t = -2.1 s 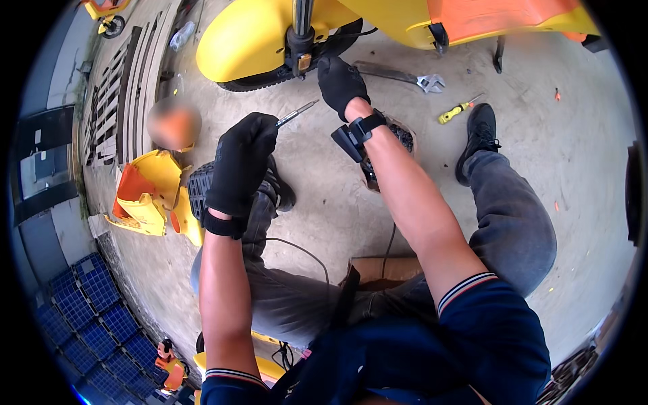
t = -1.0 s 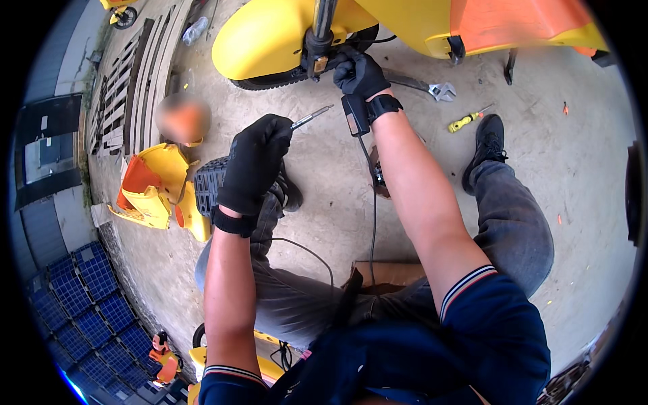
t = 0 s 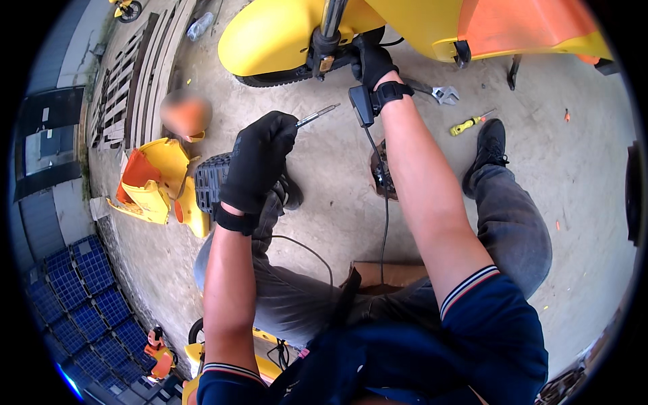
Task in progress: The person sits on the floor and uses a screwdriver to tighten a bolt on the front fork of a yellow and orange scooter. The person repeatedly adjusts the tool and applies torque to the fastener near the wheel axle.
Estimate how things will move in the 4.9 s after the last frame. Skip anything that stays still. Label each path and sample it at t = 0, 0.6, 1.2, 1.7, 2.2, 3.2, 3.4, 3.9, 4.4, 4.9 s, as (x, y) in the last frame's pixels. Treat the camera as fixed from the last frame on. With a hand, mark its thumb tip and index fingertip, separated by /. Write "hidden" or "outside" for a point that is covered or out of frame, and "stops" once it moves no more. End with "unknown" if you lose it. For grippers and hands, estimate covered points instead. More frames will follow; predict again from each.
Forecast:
right hand: (349, 49)/(351, 49) (357, 33)/(345, 53) (358, 43)/(347, 50) (353, 43)/(342, 51) (350, 38)/(336, 52) (344, 74)/(340, 78) (349, 75)/(340, 78) (345, 74)/(339, 79) (345, 75)/(339, 80) (351, 69)/(338, 72)

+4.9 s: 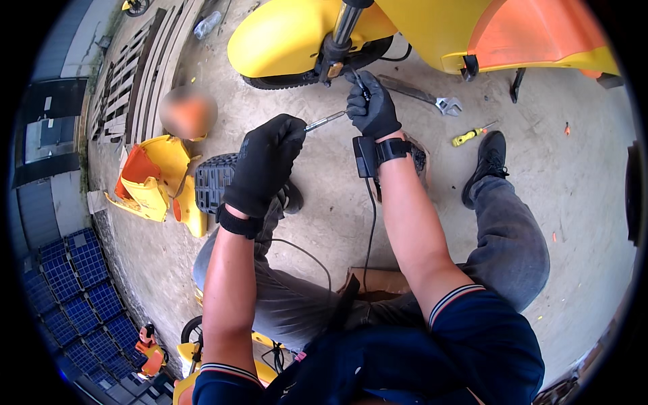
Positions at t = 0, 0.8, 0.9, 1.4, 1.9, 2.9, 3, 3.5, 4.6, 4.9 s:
small metal wrench: (360, 84) (353, 75) (352, 74) (356, 82) (361, 86) (353, 81) (353, 81) (356, 79) (350, 76) hidden
right hand: (362, 75)/(349, 77) (350, 72)/(350, 77) (360, 70)/(342, 77) (359, 72)/(346, 76) (367, 69)/(355, 75) (358, 77)/(343, 81) (348, 78)/(346, 83) (369, 74)/(359, 81) (353, 71)/(339, 76) (355, 75)/(352, 79)

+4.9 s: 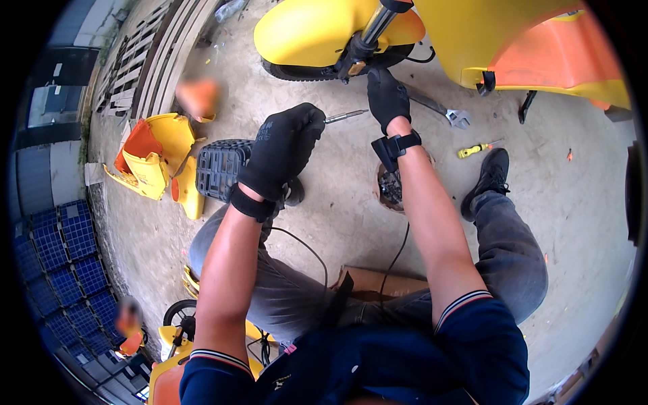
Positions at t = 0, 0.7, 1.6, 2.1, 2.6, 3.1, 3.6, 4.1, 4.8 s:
left hand: (319, 127)/(319, 122) (320, 132)/(320, 126) (323, 129)/(322, 125) (323, 130)/(324, 125) (321, 129)/(320, 126) (312, 129)/(314, 126) (309, 139)/(316, 131) (315, 136)/(316, 130) (322, 136)/(324, 130)
right hand: (374, 76)/(370, 79) (369, 76)/(374, 84) (367, 76)/(371, 79) (373, 75)/(356, 78) (380, 75)/(372, 84) (383, 100)/(381, 107) (367, 74)/(365, 70) (367, 74)/(363, 71) (385, 78)/(380, 78)

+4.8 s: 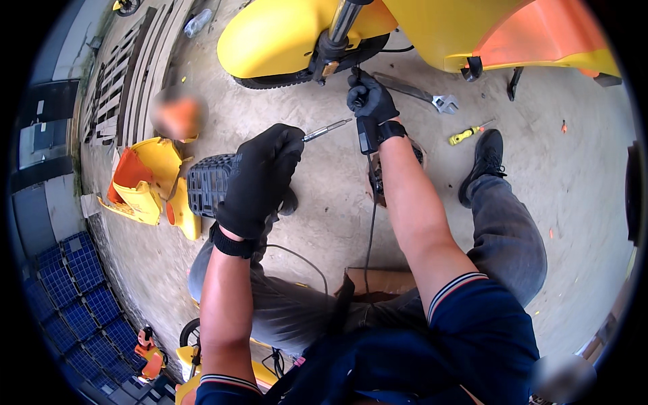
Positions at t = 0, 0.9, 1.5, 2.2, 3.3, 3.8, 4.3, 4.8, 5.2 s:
silver screwdriver: (322, 132) (387, 174) stops
small metal wrench: (358, 75) (368, 70) (371, 75) (375, 82) (381, 87) (383, 84) (385, 85) (380, 86) (377, 84)
left hand: (299, 149)/(300, 142) (377, 147)/(377, 140) (360, 69)/(367, 65) (352, 67)/(366, 67) (359, 69)/(368, 63) (361, 67)/(370, 62) (363, 66)/(372, 61) (361, 70)/(369, 64) (358, 66)/(368, 59)
right hand: (362, 72)/(357, 73) (376, 70)/(372, 72) (374, 76)/(369, 79) (379, 89)/(377, 85) (389, 86)/(380, 90) (379, 85)/(382, 82) (399, 77)/(384, 80) (385, 86)/(378, 92) (385, 82)/(373, 92)

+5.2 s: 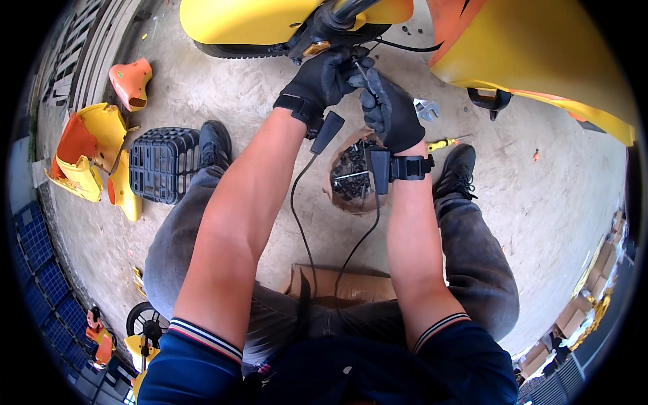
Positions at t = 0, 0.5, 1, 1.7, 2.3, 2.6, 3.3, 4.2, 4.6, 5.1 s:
small metal wrench: (364, 77) (374, 86) (375, 79) (392, 78) (396, 69) (389, 70) (386, 72) (374, 78) (374, 79) (371, 83)
left hand: (347, 51)/(359, 45) (361, 56)/(373, 55) (366, 56)/(373, 56) (375, 61)/(376, 62) (361, 62)/(374, 62) (368, 84)/(376, 60) (371, 61)/(378, 59) (364, 58)/(373, 61) (365, 60)/(371, 58) (368, 64)/(371, 66)
right hand: (375, 77)/(357, 84) (381, 85)/(366, 91) (378, 79)/(372, 85) (395, 77)/(383, 82) (386, 73)/(383, 70) (378, 77)/(375, 70) (383, 77)/(377, 73) (381, 86)/(380, 88) (381, 80)/(373, 83) (377, 78)/(372, 86)

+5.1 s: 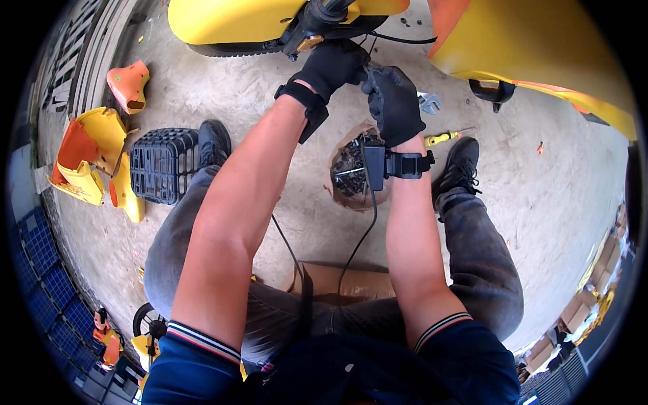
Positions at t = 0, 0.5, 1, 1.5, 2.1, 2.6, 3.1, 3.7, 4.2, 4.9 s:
small metal wrench: (370, 76) (374, 73) (378, 69) (379, 73) (386, 69) (394, 74) (390, 83) (393, 89) (356, 139) (351, 161)
left hand: (367, 56)/(369, 59) (362, 60)/(367, 54) (367, 58)/(375, 55) (362, 56)/(368, 51) (360, 58)/(365, 52) (363, 61)/(367, 52) (353, 52)/(362, 52) (355, 54)/(360, 53) (356, 56)/(362, 54) (357, 59)/(363, 56)
right hand: (376, 70)/(371, 79) (373, 69)/(375, 64) (385, 76)/(380, 71) (389, 74)/(379, 72) (389, 69)/(384, 65) (366, 72)/(373, 69) (377, 87)/(373, 91) (382, 90)/(375, 96) (356, 134)/(359, 135) (389, 65)/(379, 68)

